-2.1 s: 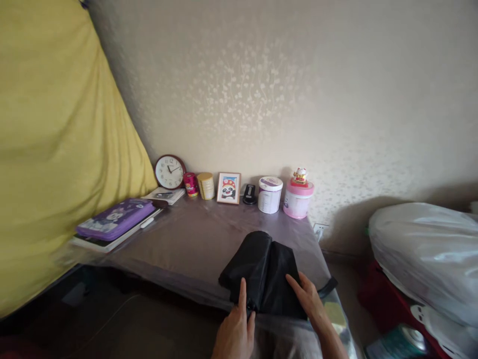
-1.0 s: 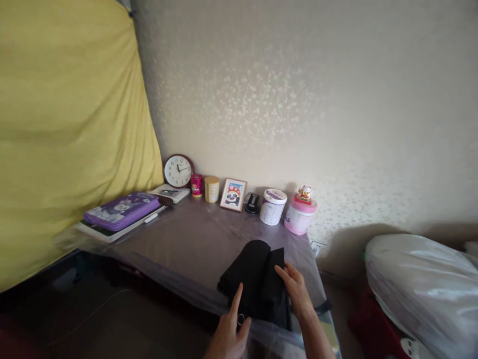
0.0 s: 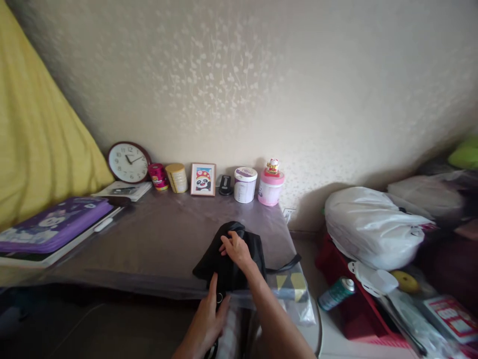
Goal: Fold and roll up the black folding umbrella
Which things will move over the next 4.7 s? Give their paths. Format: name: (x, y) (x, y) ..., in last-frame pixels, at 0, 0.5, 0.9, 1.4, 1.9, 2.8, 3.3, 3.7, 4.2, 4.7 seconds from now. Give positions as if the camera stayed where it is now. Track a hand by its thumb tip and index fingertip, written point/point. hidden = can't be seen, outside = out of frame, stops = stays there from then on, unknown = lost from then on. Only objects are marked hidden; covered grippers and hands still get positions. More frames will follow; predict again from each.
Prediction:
left hand: (226, 292)/(215, 272) (228, 295)/(224, 268) (227, 294)/(223, 267) (225, 293)/(219, 267) stops
right hand: (223, 238)/(225, 233) (227, 242)/(225, 233) (241, 228)/(235, 222) (237, 234)/(232, 230) (261, 244)/(258, 238) (250, 243)/(248, 238) (256, 245)/(255, 246) (256, 245)/(253, 244) (253, 244)/(250, 243) (257, 240)/(255, 242)

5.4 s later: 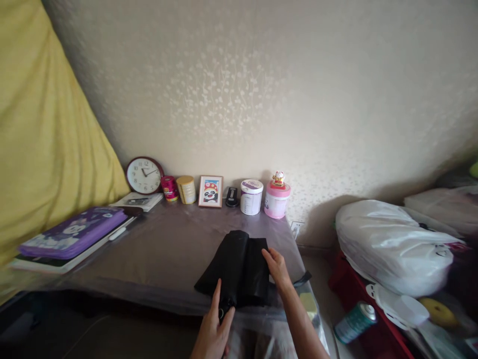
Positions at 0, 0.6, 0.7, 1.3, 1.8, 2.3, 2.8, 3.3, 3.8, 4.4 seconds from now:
left hand: (233, 301)/(218, 281) (230, 312)/(218, 284) (229, 313)/(218, 286) (228, 314)/(221, 283) (227, 313)/(221, 281) (228, 313)/(218, 281) (227, 314)/(218, 285) (226, 314)/(218, 283) (228, 317)/(218, 285) (232, 312)/(222, 280)
right hand: (262, 249)/(260, 254) (236, 243)/(237, 238) (234, 244)/(235, 238) (231, 245)/(232, 241) (235, 254)/(233, 247) (238, 241)/(240, 232) (217, 263)/(212, 258) (239, 248)/(237, 239) (225, 265)/(238, 249) (226, 265)/(238, 250)

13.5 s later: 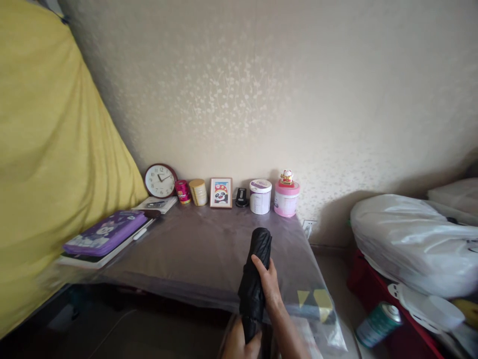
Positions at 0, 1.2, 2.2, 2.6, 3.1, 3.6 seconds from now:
black folding umbrella: (255, 281) (259, 284) (260, 289) (261, 296) (266, 306) (261, 311)
left hand: (260, 333)/(255, 316) (265, 333)/(265, 345) (254, 345)/(249, 324) (256, 349)/(252, 336) (269, 308)/(262, 286) (274, 316)/(267, 301)
right hand: (254, 256)/(258, 255) (264, 255)/(258, 259) (260, 259)/(263, 259) (264, 263)/(267, 264) (262, 275)/(268, 270) (259, 277)/(266, 268)

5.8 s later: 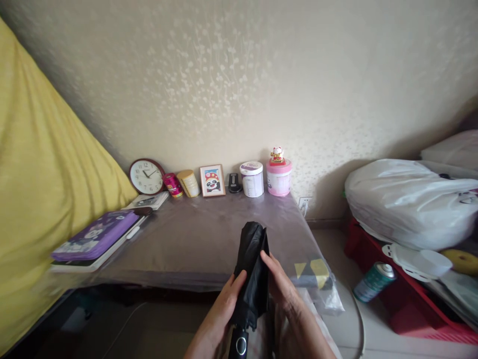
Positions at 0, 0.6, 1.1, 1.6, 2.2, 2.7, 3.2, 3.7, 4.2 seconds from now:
black folding umbrella: (250, 279) (248, 275) (251, 272) (247, 256) (246, 253) (243, 250) (241, 249) (241, 248) (240, 235)
right hand: (263, 253)/(253, 248) (260, 255)/(256, 252) (259, 256)/(258, 257) (253, 241)/(255, 239) (260, 249)/(262, 234) (286, 245)/(283, 239) (286, 246)/(282, 241) stops

